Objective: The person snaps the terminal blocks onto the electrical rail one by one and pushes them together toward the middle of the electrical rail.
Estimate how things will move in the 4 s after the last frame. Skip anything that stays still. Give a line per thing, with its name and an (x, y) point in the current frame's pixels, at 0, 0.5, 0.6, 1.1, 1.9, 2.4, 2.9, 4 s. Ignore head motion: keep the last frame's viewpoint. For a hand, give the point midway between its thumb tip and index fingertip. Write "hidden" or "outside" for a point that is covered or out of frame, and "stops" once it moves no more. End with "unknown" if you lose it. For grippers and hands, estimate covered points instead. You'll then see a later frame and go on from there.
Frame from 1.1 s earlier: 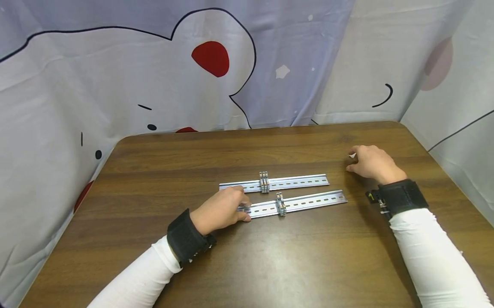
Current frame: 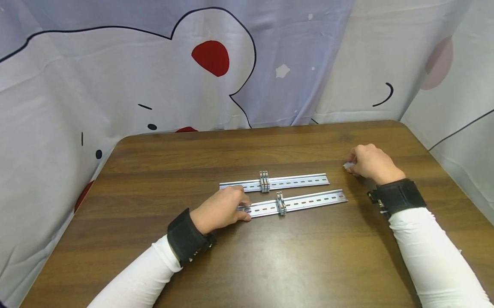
small gray terminal block: (349, 167) (357, 177) (359, 178) (364, 179) (360, 184) (358, 189) (353, 195) (345, 195)
right hand: (343, 166) (344, 166) (345, 165) (358, 168) (351, 178) (352, 184) (349, 190) (341, 186)

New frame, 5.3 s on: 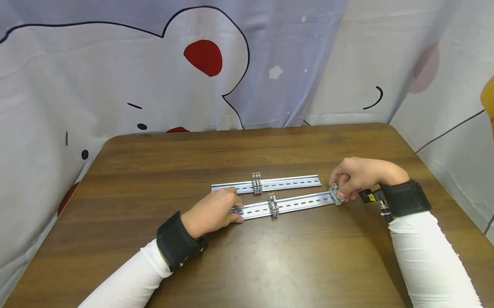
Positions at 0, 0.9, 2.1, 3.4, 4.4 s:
small gray terminal block: (336, 195) (335, 194) (318, 197) (294, 201) hidden
right hand: (330, 192) (330, 192) (314, 194) (290, 197) unknown

